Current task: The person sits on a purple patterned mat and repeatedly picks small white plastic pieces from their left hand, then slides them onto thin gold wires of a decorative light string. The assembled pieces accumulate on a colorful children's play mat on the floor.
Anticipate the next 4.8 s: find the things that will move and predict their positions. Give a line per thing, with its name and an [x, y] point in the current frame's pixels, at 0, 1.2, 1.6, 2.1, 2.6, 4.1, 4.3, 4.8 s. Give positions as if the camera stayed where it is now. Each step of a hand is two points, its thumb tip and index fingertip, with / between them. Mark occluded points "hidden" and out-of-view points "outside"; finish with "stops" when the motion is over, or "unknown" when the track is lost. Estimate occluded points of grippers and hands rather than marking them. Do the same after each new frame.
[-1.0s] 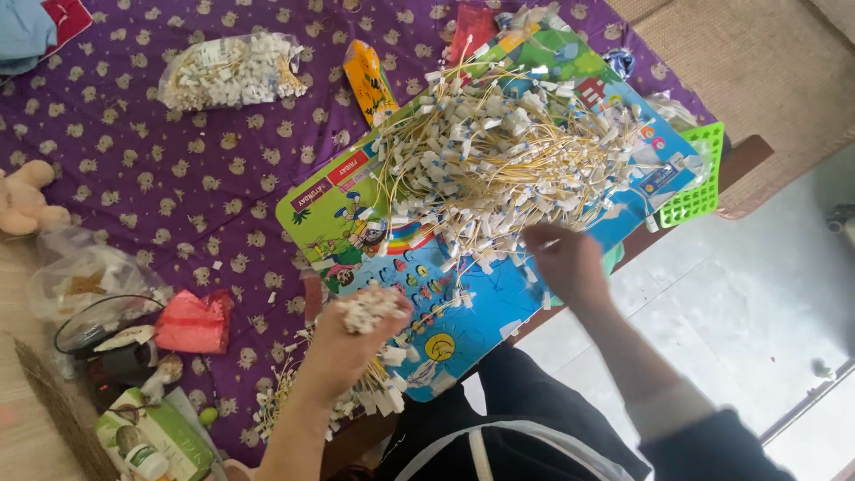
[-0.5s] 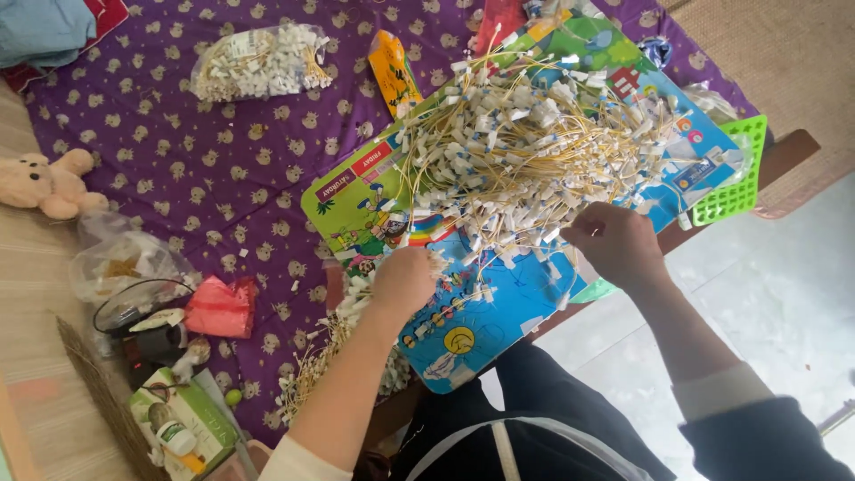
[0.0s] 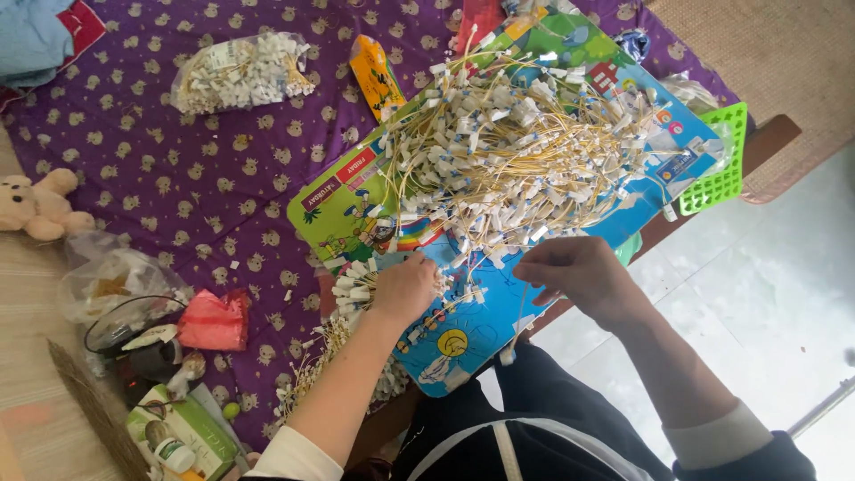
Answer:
bundle of gold wires with white tips: [422, 278] [409, 321] [414, 334] [412, 305] [384, 296] [409, 265] [395, 254] [410, 302]
left hand: [427, 282]/[427, 276] [435, 309]/[439, 289] [438, 316]/[449, 300] [438, 318]/[439, 295] [412, 298]/[398, 325] [432, 273]/[416, 268] [414, 264]/[411, 263] [432, 294]/[440, 281]
right hand: [518, 271]/[518, 270] [453, 305]/[445, 301] [451, 313]/[445, 310] [450, 314]/[439, 309] [478, 302]/[481, 293] [462, 304]/[458, 302] [448, 287]/[443, 290] [443, 287]/[434, 292]

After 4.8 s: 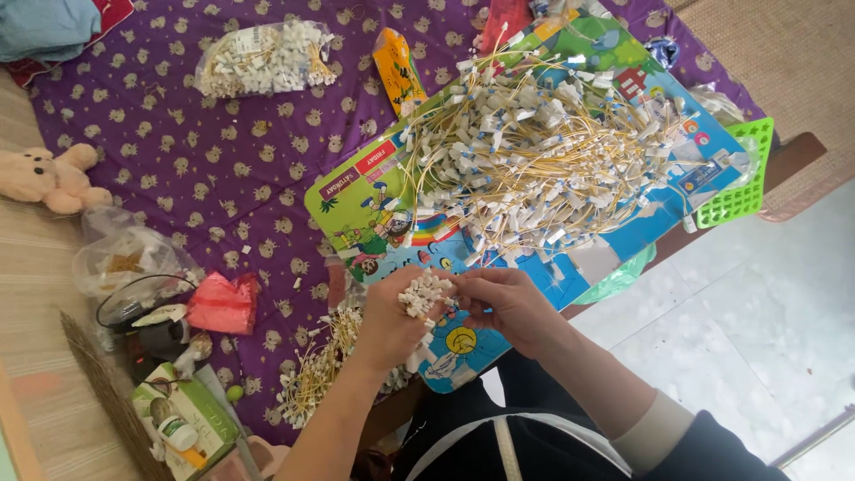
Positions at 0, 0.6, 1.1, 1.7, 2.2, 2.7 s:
bundle of gold wires with white tips: [425, 295] [431, 322] [435, 334] [379, 299] [422, 270] [414, 258]
left hand: [448, 289]/[457, 276] [451, 312]/[460, 294] [459, 318]/[465, 297] [413, 313]/[417, 294] [422, 271]/[423, 269] [423, 270]/[418, 268]
right hand: [457, 283]/[447, 288] [465, 306]/[457, 305] [464, 302]/[458, 305] [480, 262]/[480, 254] [500, 236]/[495, 230] [502, 192]/[501, 192]

